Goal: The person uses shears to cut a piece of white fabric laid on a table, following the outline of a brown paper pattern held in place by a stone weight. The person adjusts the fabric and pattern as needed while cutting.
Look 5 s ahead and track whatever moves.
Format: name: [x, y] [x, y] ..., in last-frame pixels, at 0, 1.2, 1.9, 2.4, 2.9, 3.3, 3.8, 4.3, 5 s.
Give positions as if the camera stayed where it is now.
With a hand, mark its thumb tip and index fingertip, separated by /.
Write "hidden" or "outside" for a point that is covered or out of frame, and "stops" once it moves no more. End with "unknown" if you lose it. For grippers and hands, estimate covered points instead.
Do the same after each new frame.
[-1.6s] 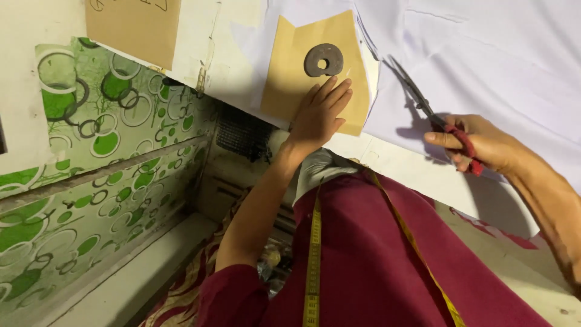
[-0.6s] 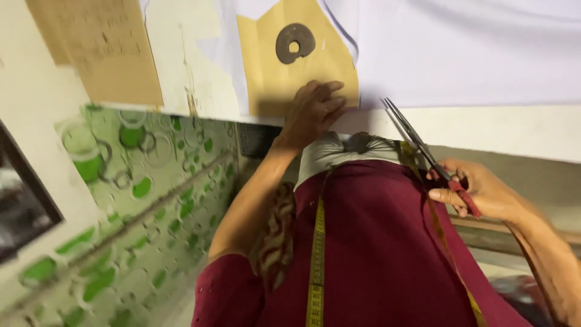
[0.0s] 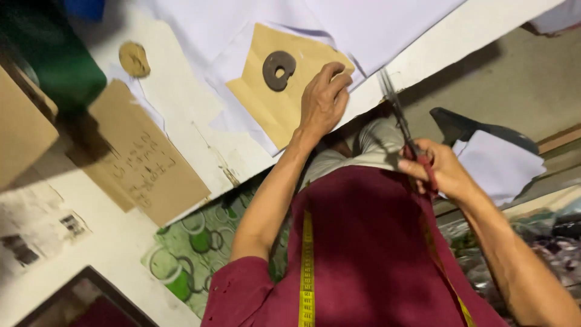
red-handled shears: [409, 141] [382, 134] [375, 143] [375, 142] [373, 147] [376, 155] [372, 147] [374, 142] [374, 151]
left hand: [345, 86]/[348, 82] [362, 85]/[363, 75] [361, 85]/[364, 76] [361, 85]/[364, 75] [361, 86]/[364, 74] [350, 82]/[355, 79] [354, 87]/[358, 77] [357, 87]/[361, 76] [355, 82]/[357, 69]
right hand: [398, 164]/[404, 159] [371, 162]/[382, 160] [361, 170]/[371, 167] [361, 168]/[375, 170] [356, 167]/[366, 164] [363, 175]/[375, 168] [358, 167]/[372, 172] [359, 161]/[374, 166] [360, 171]/[374, 173]

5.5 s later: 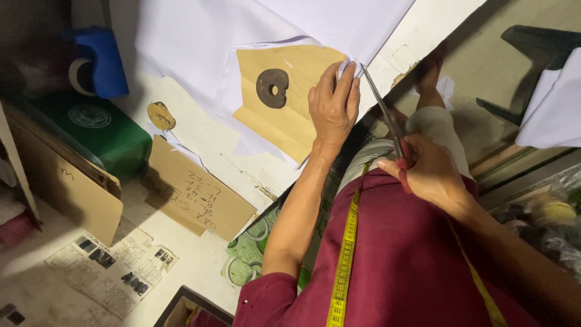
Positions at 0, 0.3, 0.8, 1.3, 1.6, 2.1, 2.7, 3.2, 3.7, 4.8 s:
red-handled shears: [395, 136] [395, 137] [430, 150] [407, 145] [389, 160] [373, 194] [371, 183] [369, 172] [368, 163] [347, 168]
left hand: [355, 79]/[352, 63] [356, 80]/[355, 63] [366, 91]/[349, 73] [367, 149]/[348, 132] [313, 199]/[310, 188] [292, 179]/[305, 171] [301, 172]/[304, 176] [292, 166]/[300, 170] [265, 173]/[265, 169] [311, 120]/[312, 123]
right hand: [379, 166]/[402, 166] [381, 163]/[402, 165] [416, 178]/[430, 177] [408, 183]/[419, 173] [394, 195]/[403, 183] [381, 220]/[397, 210] [388, 218]/[400, 201] [387, 202]/[396, 179] [393, 191]/[397, 169] [364, 194]/[368, 169]

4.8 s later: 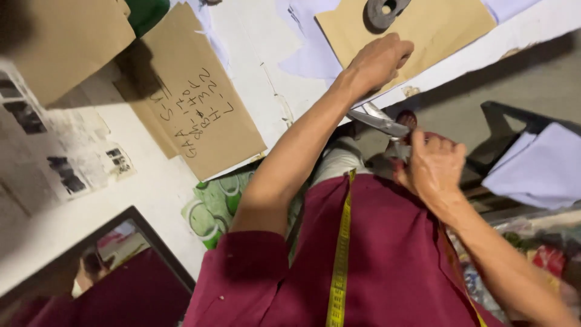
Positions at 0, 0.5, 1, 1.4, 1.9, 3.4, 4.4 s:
red-handled shears: [396, 130] [400, 137] [390, 129] [381, 125] [378, 124] [366, 113] [350, 103]
white fabric offcut: [310, 60] [315, 57] [317, 44] [317, 43] [318, 53] stops
left hand: [384, 66]/[394, 65] [372, 87]/[391, 79] [368, 67]/[375, 71] [368, 63]/[379, 69] [379, 80]/[382, 73] [387, 74]/[389, 80] [386, 74]/[390, 80]
right hand: [401, 162]/[422, 135] [405, 178]/[429, 146] [396, 165]/[417, 135] [384, 163]/[406, 131] [376, 156]/[399, 139] [360, 138]/[377, 118] [347, 122]/[363, 113]

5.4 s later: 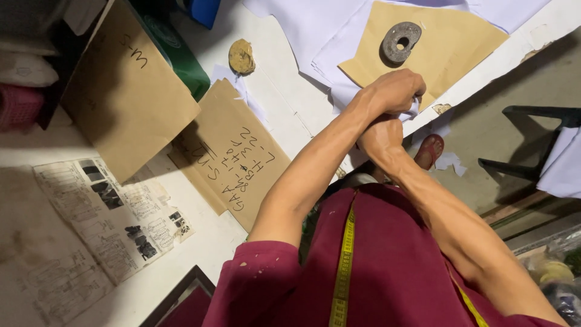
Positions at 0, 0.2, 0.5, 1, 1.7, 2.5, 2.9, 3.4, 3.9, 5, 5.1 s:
red-handled shears: [368, 141] [365, 144] [360, 147] [502, 198] [470, 172] [461, 165] [461, 162] [467, 168] [456, 161] [440, 158] [438, 157]
white fabric offcut: [342, 94] [341, 94] [335, 98] [339, 101] [351, 102] stops
left hand: [410, 101]/[415, 104] [409, 102]/[414, 105] [412, 104]/[412, 104] [388, 133]/[391, 106] [394, 123]/[398, 132] [387, 126]/[395, 131] [378, 125]/[395, 128] [383, 124]/[398, 132] [387, 118]/[403, 132] [395, 131]/[401, 137] [394, 132]/[401, 137]
right hand: [364, 128]/[370, 128] [362, 131]/[367, 132] [361, 160]/[376, 146] [504, 233]/[534, 223] [478, 197]/[487, 189] [469, 190]/[469, 185] [471, 188]/[471, 184] [477, 192]/[476, 186] [465, 187]/[465, 181] [440, 182]/[443, 169] [437, 180]/[441, 167]

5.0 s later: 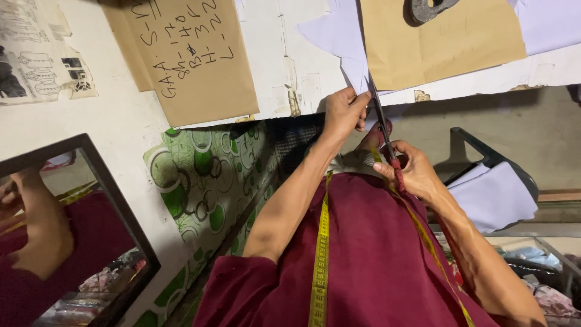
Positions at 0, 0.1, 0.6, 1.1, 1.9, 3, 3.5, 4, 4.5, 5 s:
red-handled shears: [388, 144] [387, 141] [383, 139] [381, 130] [375, 115] [372, 92] [371, 75] [370, 68] [367, 58] [368, 53]
left hand: [367, 97]/[369, 106] [366, 97]/[369, 105] [367, 95]/[367, 104] [365, 94]/[364, 107] [361, 93]/[358, 108] [358, 95]/[358, 107] stops
right hand: [375, 164]/[384, 154] [374, 161]/[384, 152] [369, 163]/[377, 154] [368, 151]/[376, 145] [361, 140]/[369, 136] [359, 117]/[367, 116] [357, 102]/[370, 112] [359, 95]/[371, 106] [354, 91]/[366, 98] [355, 86]/[367, 92]

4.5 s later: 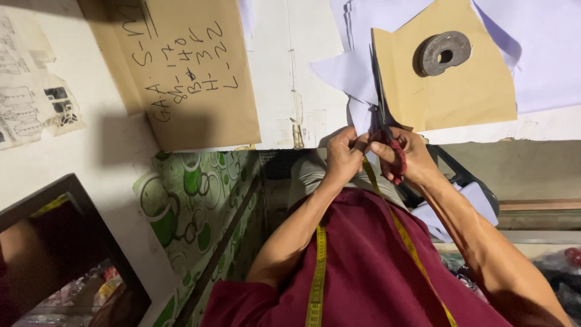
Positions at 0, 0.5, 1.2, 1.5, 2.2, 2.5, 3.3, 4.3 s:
red-handled shears: [383, 114] [383, 107] [382, 98] [382, 88] [380, 78] [377, 80] [376, 74] [423, 214]
white fabric offcut: [350, 74] [351, 74] [351, 73] [353, 73] [350, 71] [347, 73] [345, 72] [321, 46]
left hand: [365, 137]/[363, 149] [364, 138]/[363, 149] [359, 143]/[363, 149] [360, 143]/[365, 145] [361, 138]/[366, 146] [362, 139]/[365, 147] [364, 136]/[368, 140] [348, 139]/[354, 134]
right hand: [369, 145]/[379, 151] [368, 138]/[379, 143] [367, 129]/[376, 135] [373, 115]/[379, 123] [369, 102]/[377, 109] [365, 108]/[375, 109] [358, 99]/[371, 103] [421, 243]/[418, 229]

